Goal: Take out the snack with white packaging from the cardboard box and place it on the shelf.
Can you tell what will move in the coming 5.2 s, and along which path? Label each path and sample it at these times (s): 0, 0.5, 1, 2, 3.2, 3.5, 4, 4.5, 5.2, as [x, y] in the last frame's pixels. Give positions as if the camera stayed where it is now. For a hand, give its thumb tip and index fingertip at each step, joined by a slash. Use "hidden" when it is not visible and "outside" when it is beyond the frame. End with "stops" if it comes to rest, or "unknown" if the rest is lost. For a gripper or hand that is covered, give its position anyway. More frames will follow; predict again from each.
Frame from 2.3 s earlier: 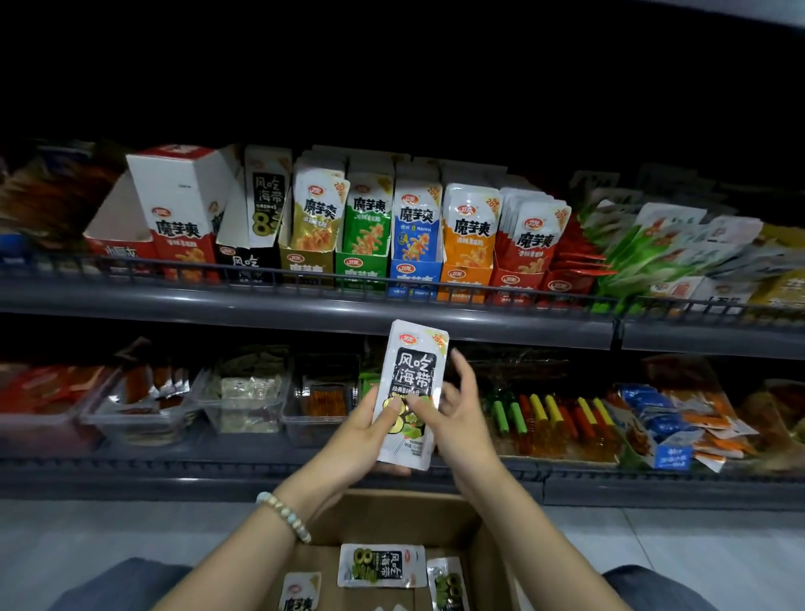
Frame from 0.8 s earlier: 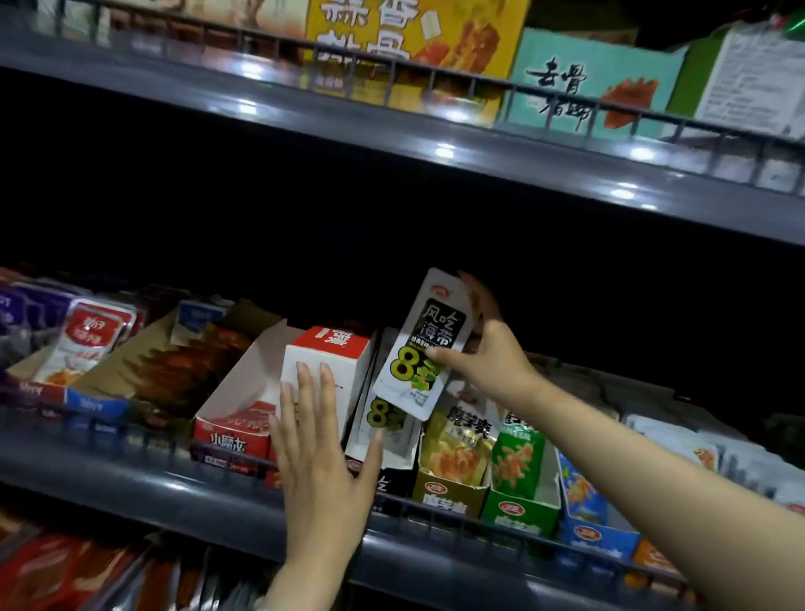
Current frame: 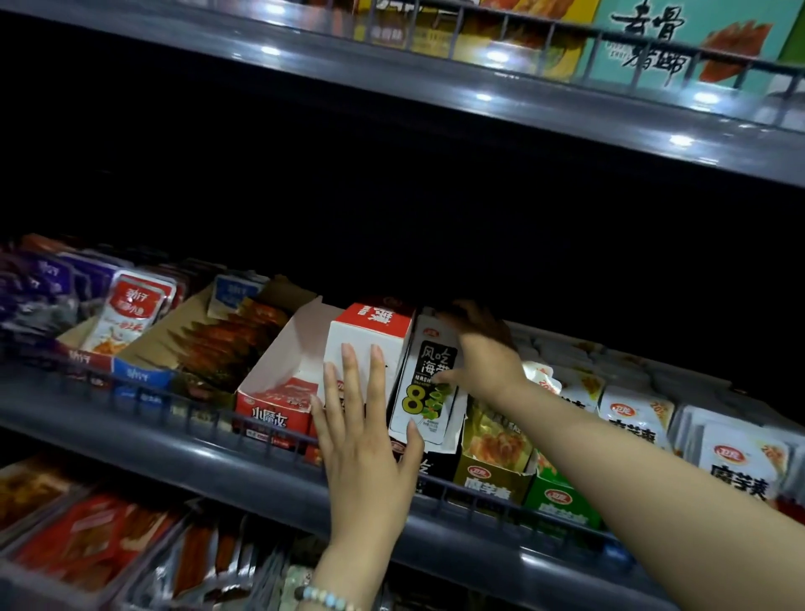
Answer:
left hand: [418, 422]/[367, 346] [435, 422]/[375, 342] outside outside outside outside outside outside outside
right hand: [430, 374]/[436, 305] [478, 366]/[480, 314] outside outside outside outside outside outside outside

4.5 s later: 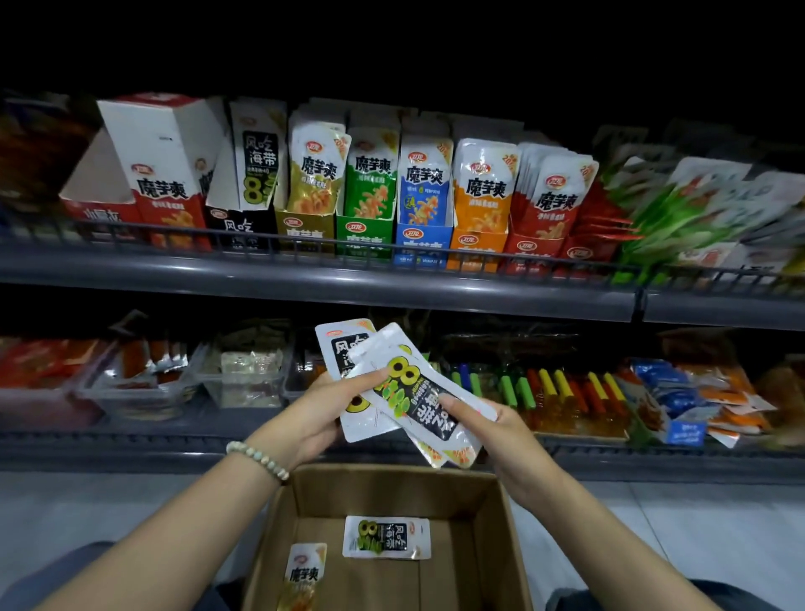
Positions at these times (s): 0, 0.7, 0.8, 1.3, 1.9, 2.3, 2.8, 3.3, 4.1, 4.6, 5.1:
white seaweed snack packet: [352, 375] [391, 404] [391, 410] [392, 388] [382, 341] [329, 277] [227, 123] [254, 74] hidden hidden hidden
white seaweed snack packet: [421, 396] [473, 411] [465, 418] [444, 414] [404, 358] [359, 292] [247, 134] [264, 78] [252, 165] stops
white seaweed snack packet: [410, 408] [438, 404] [433, 410] [429, 397] hidden hidden hidden hidden hidden hidden hidden
left hand: [389, 375]/[390, 369] [417, 385]/[429, 390] [425, 409]/[427, 400] [427, 402]/[437, 389] [405, 378]/[402, 348] [357, 319]/[356, 287] [251, 156]/[254, 124] [199, 145]/[89, 73] [235, 194]/[125, 105] [218, 156]/[132, 89] [354, 391]/[333, 351]
right hand: [440, 401]/[432, 405] [468, 377]/[463, 372] [458, 382]/[454, 378] [446, 370]/[444, 362] [415, 331]/[437, 280] [371, 281]/[369, 204] [269, 140]/[256, 54] [280, 82]/[302, 23] [262, 159]/[255, 98] [259, 139]/[253, 81] [408, 388]/[412, 341]

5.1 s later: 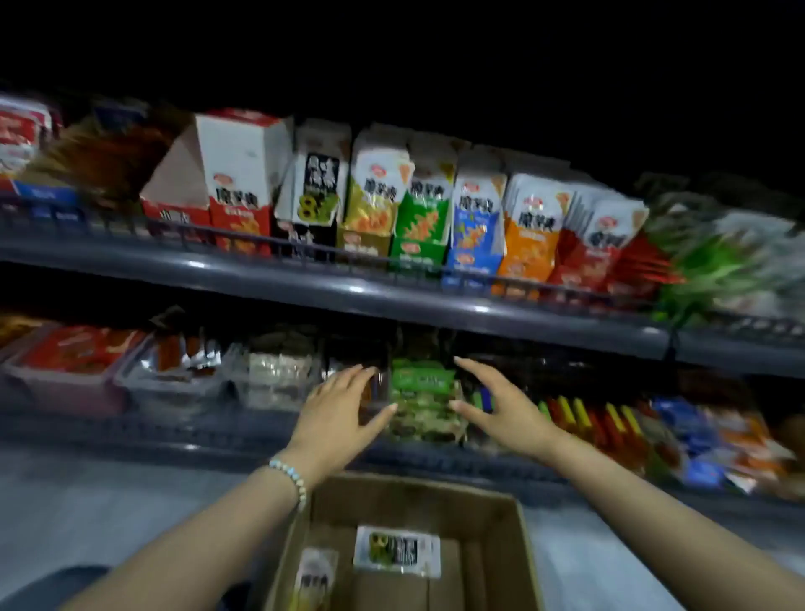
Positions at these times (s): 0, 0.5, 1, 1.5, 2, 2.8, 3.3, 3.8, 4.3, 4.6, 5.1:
white seaweed snack packet: [398, 551] [398, 551] [398, 551] [393, 541] [407, 544] [468, 404] [483, 400] [476, 401] [453, 402] [440, 371] [380, 292]
white seaweed snack packet: hidden hidden hidden [403, 545] [413, 538] [420, 353] [422, 376] [416, 390] [439, 398] hidden hidden
left hand: [402, 401]/[375, 361] [329, 509]/[296, 464] [353, 509]/[315, 457] [355, 501]/[317, 456] [362, 495]/[328, 453] [450, 405]/[442, 384] [423, 372]/[432, 367] [421, 369]/[436, 383] [450, 397]/[455, 378] [429, 369]/[442, 349] [364, 290]/[374, 277]
right hand: [450, 403]/[453, 357] [413, 563]/[428, 546] [424, 567]/[442, 582] [410, 550]/[418, 556] [422, 535]/[423, 537] [468, 398]/[466, 384] [486, 377]/[469, 372] [480, 379]/[463, 376] [461, 382]/[451, 373] [453, 357]/[488, 287] [394, 290]/[390, 212]

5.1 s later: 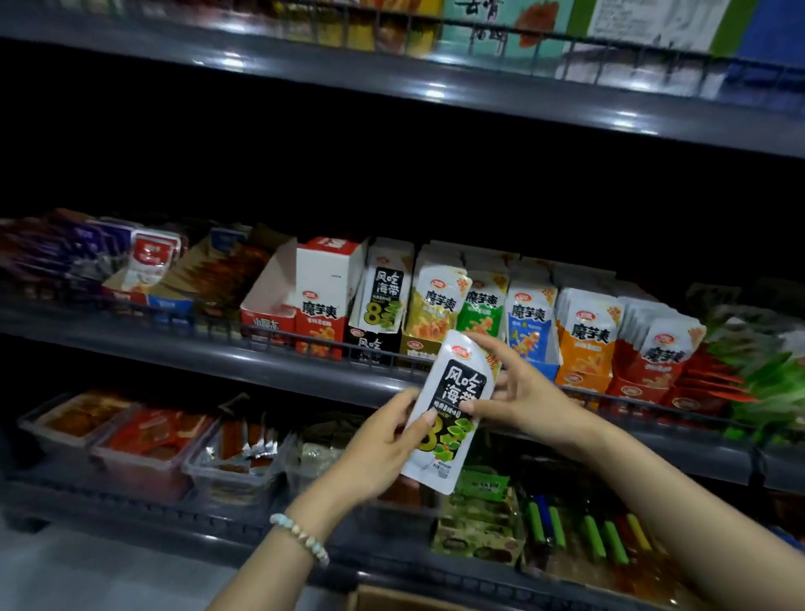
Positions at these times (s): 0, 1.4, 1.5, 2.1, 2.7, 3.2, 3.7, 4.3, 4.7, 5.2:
white seaweed snack packet: [449, 411] [385, 293] stops
white and gold konjac snack packet: outside outside outside outside outside outside outside outside outside [451, 461]
left hand: [435, 409]/[443, 395] [364, 322]/[310, 274] [364, 330]/[312, 282] [349, 584]/[311, 526] outside outside outside outside outside [417, 468]/[418, 456]
right hand: [462, 409]/[459, 338] [382, 288]/[395, 245] [383, 284]/[392, 237] [415, 553]/[419, 498] outside outside outside outside outside [448, 455]/[447, 368]

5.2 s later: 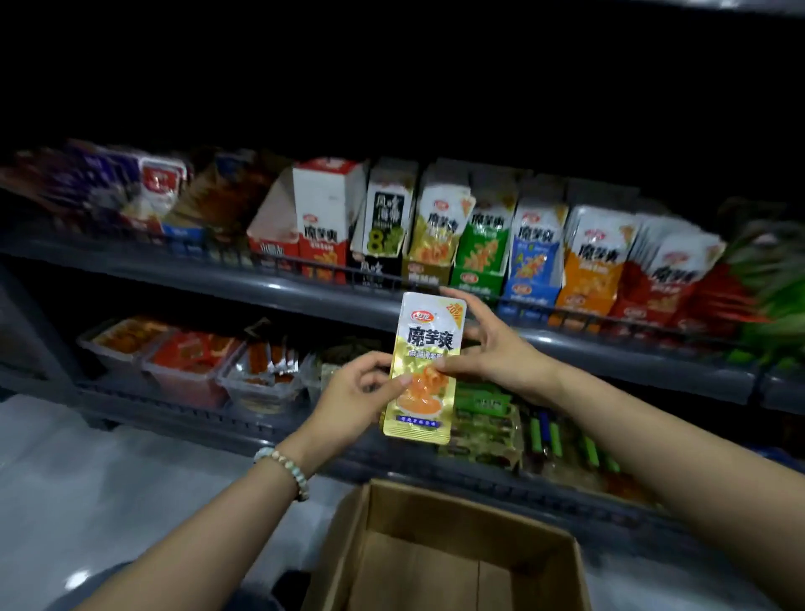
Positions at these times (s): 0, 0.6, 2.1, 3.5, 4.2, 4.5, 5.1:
white and gold konjac snack packet: [424, 368] [458, 200] [428, 223] [434, 217] [435, 224] stops
left hand: [408, 380]/[410, 370] [394, 208]/[388, 191] [416, 247]/[402, 217] [433, 232]/[415, 186] [378, 212]/[334, 143] [379, 236]/[319, 153] [380, 243]/[319, 158]
right hand: [436, 369]/[440, 290] [470, 207]/[487, 150] [426, 246]/[433, 178] [434, 212]/[461, 174] [391, 196]/[406, 153] [385, 199]/[398, 156] [378, 216]/[381, 163]

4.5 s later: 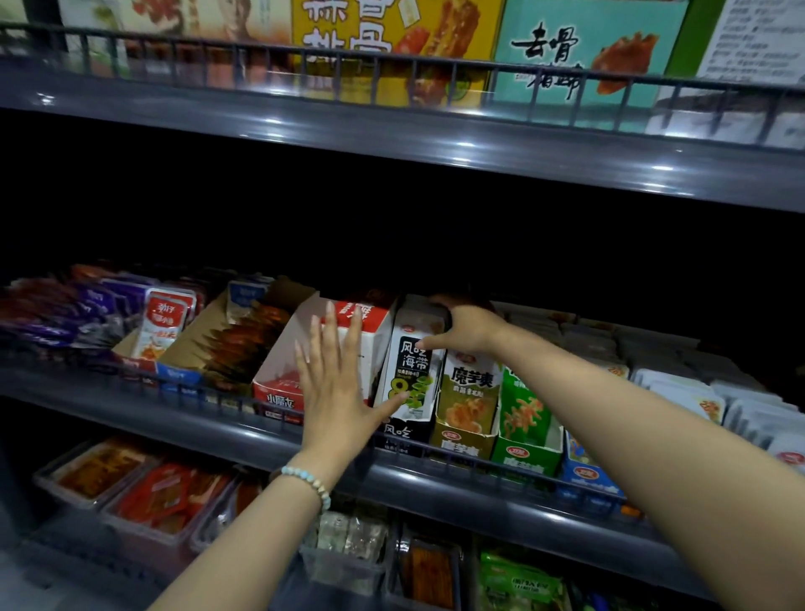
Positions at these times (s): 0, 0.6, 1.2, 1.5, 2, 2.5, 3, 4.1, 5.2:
left hand: [409, 394]/[348, 306] [409, 399]/[346, 311] [416, 381]/[355, 308] [469, 386]/[447, 324] [484, 382]/[447, 332] [542, 417]/[487, 333] [544, 420]/[486, 335] [567, 414]/[516, 330] [606, 441]/[556, 346]
right hand: [415, 343]/[428, 293] [406, 361]/[409, 299] [409, 337]/[417, 290] [476, 350]/[489, 301] [496, 367]/[508, 333] [528, 373]/[535, 313] [527, 391]/[530, 340] [539, 350]/[539, 293] [583, 399]/[583, 347]

